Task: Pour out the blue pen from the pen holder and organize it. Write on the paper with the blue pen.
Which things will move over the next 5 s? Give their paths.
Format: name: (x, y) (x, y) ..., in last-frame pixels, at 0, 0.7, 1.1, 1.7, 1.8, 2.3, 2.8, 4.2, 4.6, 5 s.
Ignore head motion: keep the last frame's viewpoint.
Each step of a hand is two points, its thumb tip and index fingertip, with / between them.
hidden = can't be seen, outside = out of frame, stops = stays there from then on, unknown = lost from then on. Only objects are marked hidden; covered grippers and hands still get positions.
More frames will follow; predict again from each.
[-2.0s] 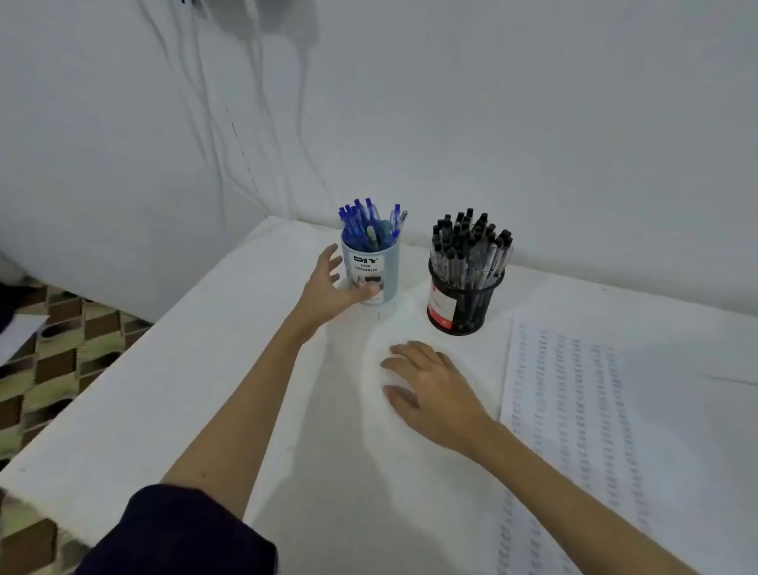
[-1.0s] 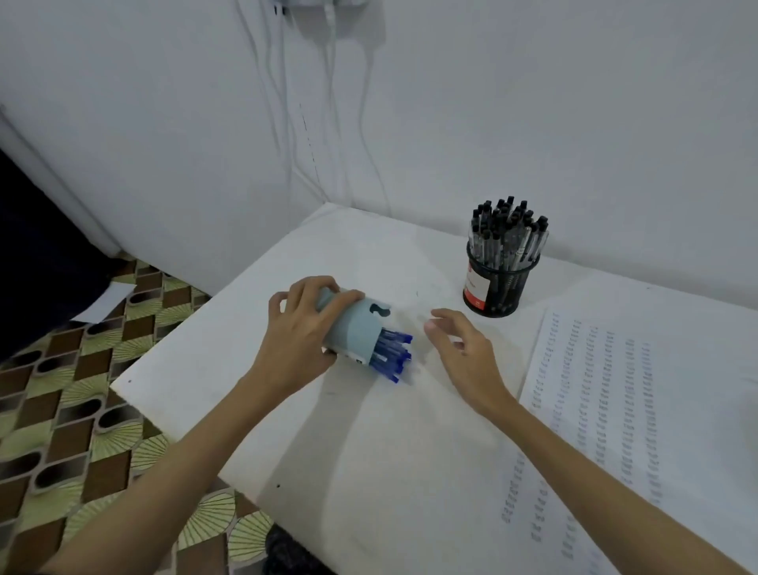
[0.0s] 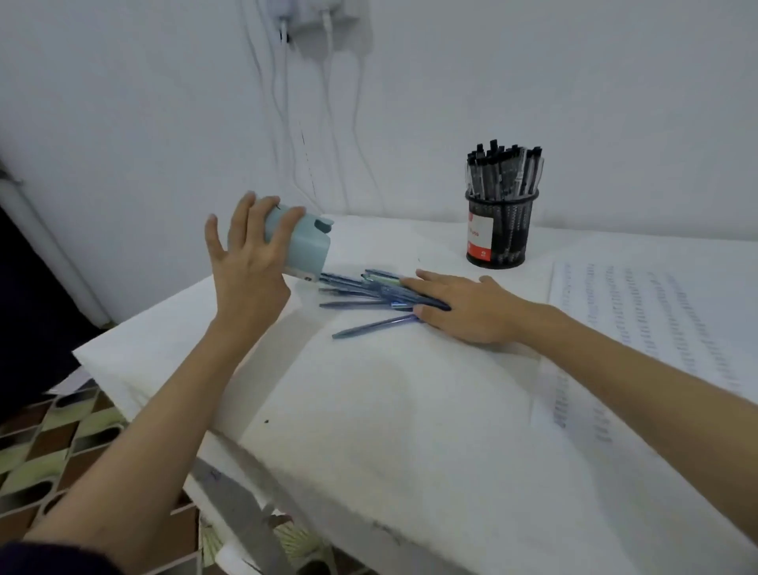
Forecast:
light blue DIY pen holder: (298, 243) (259, 235) (312, 212) (372, 224) stops
bunch of blue pens: (377, 296) (372, 311) (371, 312) (382, 313) (380, 314) (410, 320) stops
sheet of paper with handwritten columns: (651, 350) (651, 350) (651, 350) (651, 350) (651, 350) (651, 350) (651, 350) (662, 385) (663, 390) (702, 403)
blue ballpoint pen: hidden hidden hidden hidden hidden (425, 315) (572, 281) outside outside outside
left hand: (261, 262)/(287, 211) (226, 255)/(259, 190) (338, 231)/(285, 180) (390, 239)/(353, 212) (388, 243)/(342, 216) (401, 294)/(411, 280) (426, 295)/(434, 277) (648, 329)/(670, 313) (648, 331)/(670, 312) (682, 338)/(675, 312)
right hand: (412, 304)/(399, 273) (420, 307)/(405, 291) (406, 304)/(401, 289) (403, 300)/(397, 284) (403, 301)/(397, 286) (457, 314)/(460, 312) (611, 255)/(612, 263) outside outside outside

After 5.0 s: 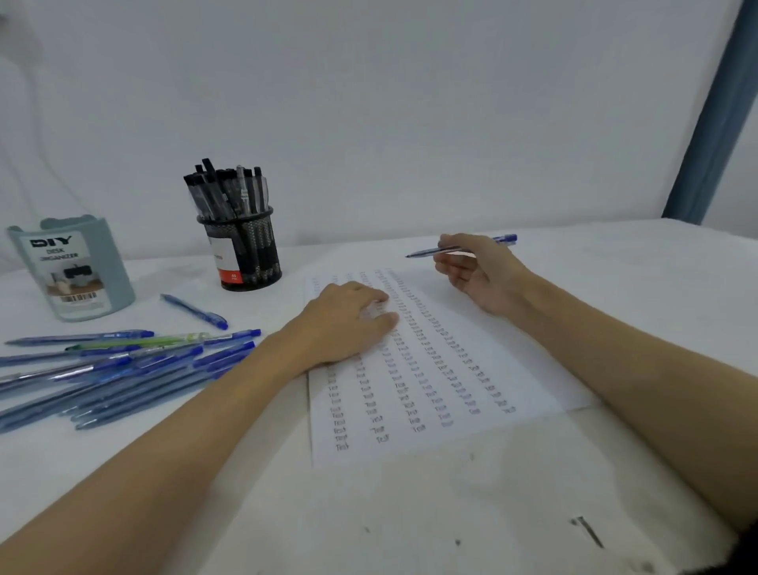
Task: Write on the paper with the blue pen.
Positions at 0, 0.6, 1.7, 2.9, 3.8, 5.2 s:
sheet of paper with handwritten columns: (420, 356) (461, 385) (460, 376) (460, 376) (460, 376) (471, 398)
blue ballpoint pen: (462, 247) (466, 220) (416, 223) (413, 224) (416, 222) (593, 299)
left hand: (393, 309)/(390, 292) (412, 329)/(398, 308) (397, 312)/(412, 292) (400, 310)/(410, 293) (397, 311)/(412, 293) (413, 328)/(418, 303)
right hand: (441, 240)/(440, 249) (420, 230)/(414, 249) (397, 253)/(402, 250) (397, 250)/(398, 250) (401, 249)/(404, 251) (549, 278)/(565, 284)

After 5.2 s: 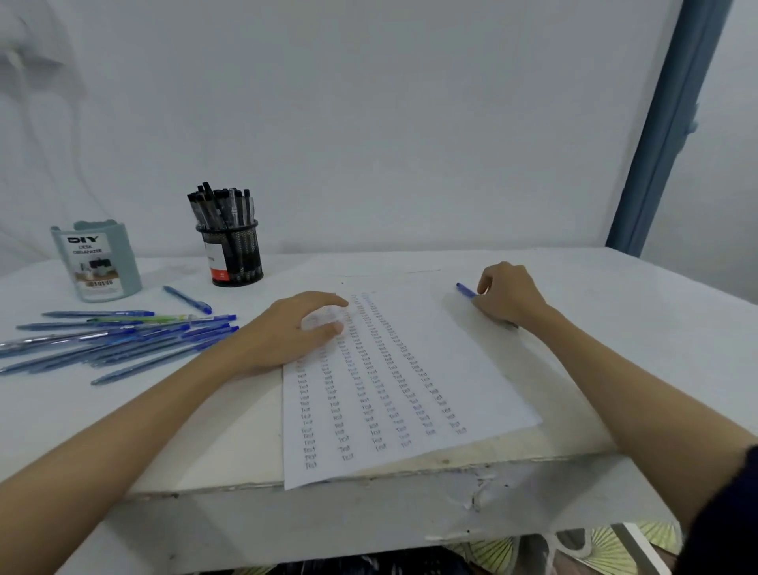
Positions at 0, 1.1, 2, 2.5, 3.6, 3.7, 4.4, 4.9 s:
sheet of paper with handwritten columns: (385, 373) (368, 370) (404, 388) (424, 388) (413, 397) stops
blue ballpoint pen: (488, 306) (474, 300) stops
blue ballpoint pen: hidden (185, 318) (426, 267) (384, 236) (367, 255) stops
left hand: (346, 318)/(355, 301) (106, 382)/(123, 370) (358, 326)/(353, 311) (333, 309)/(339, 302) stops
right hand: (469, 290)/(484, 295) (260, 280)/(260, 277) (443, 198)/(421, 222) (360, 247)/(370, 251) (361, 281)/(371, 277) stops

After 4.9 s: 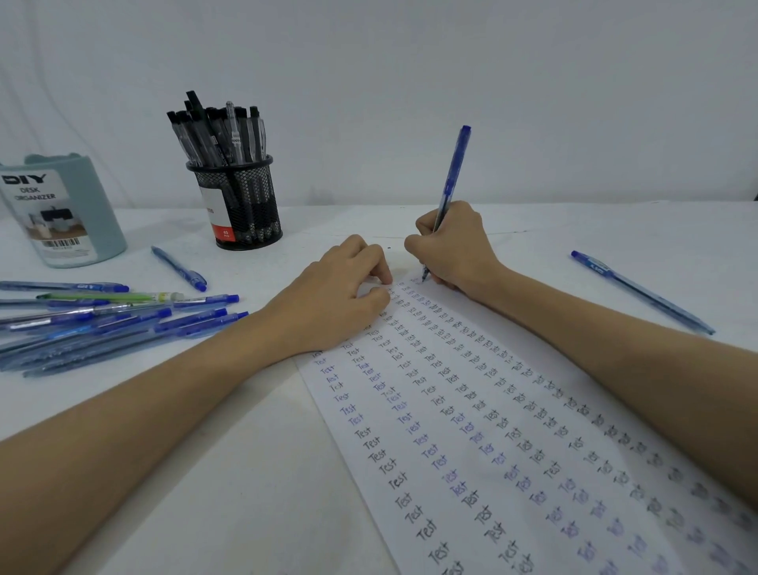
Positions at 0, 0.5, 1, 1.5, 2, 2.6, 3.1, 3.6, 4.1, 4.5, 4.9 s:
sheet of paper with handwritten columns: (491, 415) (491, 415) (491, 415) (491, 415) (491, 415) (491, 415) (491, 415) (521, 440) (512, 411) (499, 414) (499, 414)
blue ballpoint pen: (445, 203) (462, 212) (474, 195) (497, 242) (576, 277) stops
blue ballpoint pen: hidden hidden hidden hidden hidden (165, 326) (196, 292) (520, 211) (505, 196) (469, 218) (462, 214)
left hand: (382, 292)/(390, 285) (379, 291)/(388, 286) (380, 291)/(389, 285) (380, 291)/(389, 286) (410, 306)/(397, 280) (91, 431)/(154, 381) (104, 414)/(149, 379) (372, 311)/(389, 295) (398, 282)/(410, 271) (404, 284)/(395, 262) (400, 286)/(395, 262)
right hand: (422, 244)/(444, 237) (444, 187)/(453, 209) (449, 169)/(449, 209) (485, 235)/(479, 235) (559, 268)/(567, 270) (231, 298)/(229, 294) (253, 264)/(256, 259) (539, 109)/(498, 141) (495, 142)/(468, 153) (424, 227)/(443, 230) (427, 251)/(445, 253)

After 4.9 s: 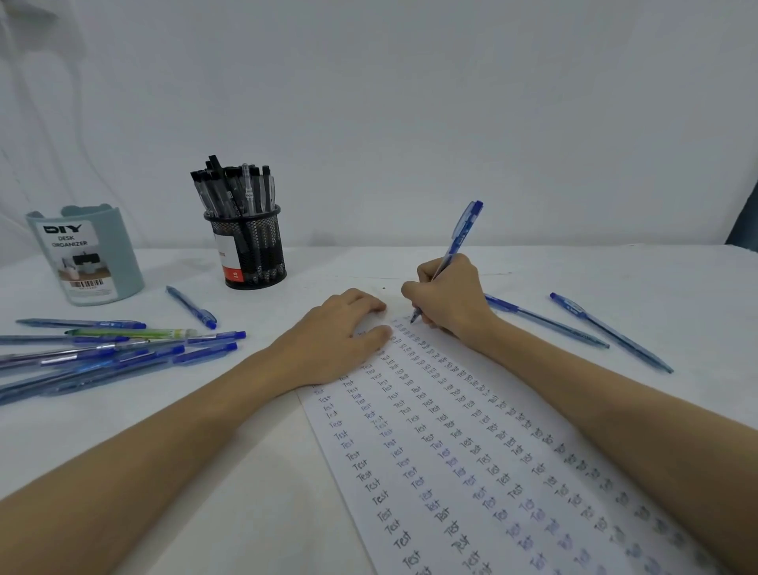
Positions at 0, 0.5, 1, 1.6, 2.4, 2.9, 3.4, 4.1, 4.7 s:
blue ballpoint pen: (448, 261) (446, 259) (448, 258) (451, 257) (451, 265) (447, 264) (464, 288) (548, 320) (544, 319)
left hand: (392, 325)/(389, 302) (392, 326)/(390, 304) (396, 325)/(390, 304) (392, 323)/(389, 302) (390, 326)/(389, 307) (409, 335)/(407, 315) (412, 336)/(405, 314) (386, 335)/(386, 310) (55, 450)/(93, 423)
right hand: (417, 293)/(432, 295) (422, 293)/(434, 292) (423, 292)/(433, 290) (424, 291)/(435, 290) (414, 276)/(431, 278) (435, 231)/(429, 259) (448, 294)/(457, 292) (535, 292)/(557, 298) (192, 344)/(186, 331)

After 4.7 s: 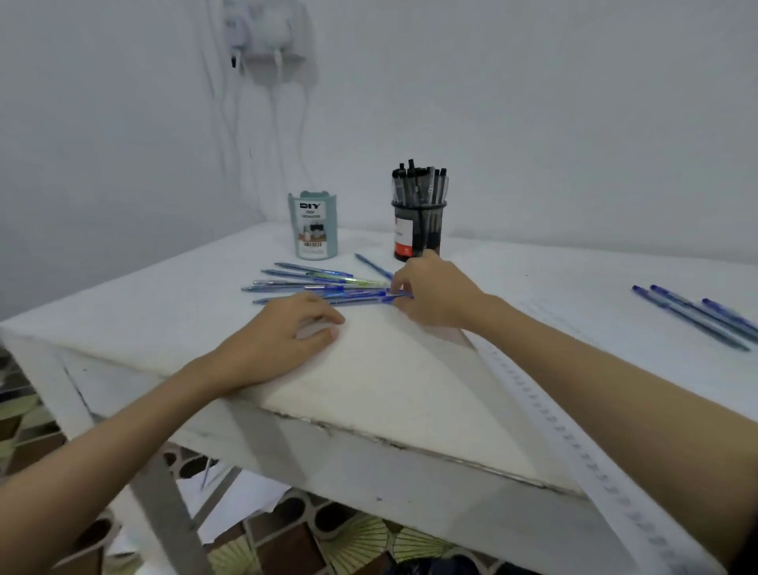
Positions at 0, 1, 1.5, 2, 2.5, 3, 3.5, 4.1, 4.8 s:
sheet of paper with handwritten columns: (568, 433) (614, 440) (606, 424) (600, 410) stops
blue ballpoint pen: (361, 299) (644, 256) (637, 258) (612, 256) (597, 251) (595, 252) (595, 251) (597, 251) (609, 261)
left hand: (344, 330)/(348, 324) (515, 304)/(515, 311) (555, 314)/(555, 301) (564, 312)/(541, 295) (557, 312)/(541, 295) (558, 313)/(540, 295) (557, 313)/(540, 296) (558, 314)/(540, 296) (563, 314)/(542, 297)
right hand: (396, 290)/(387, 283) (652, 211)/(626, 215) (659, 184)/(602, 218) (575, 245)/(566, 267) (552, 273)/(573, 282) (560, 278)/(574, 285) (562, 279)/(572, 283) (564, 277)/(573, 280) (578, 244)/(600, 257)

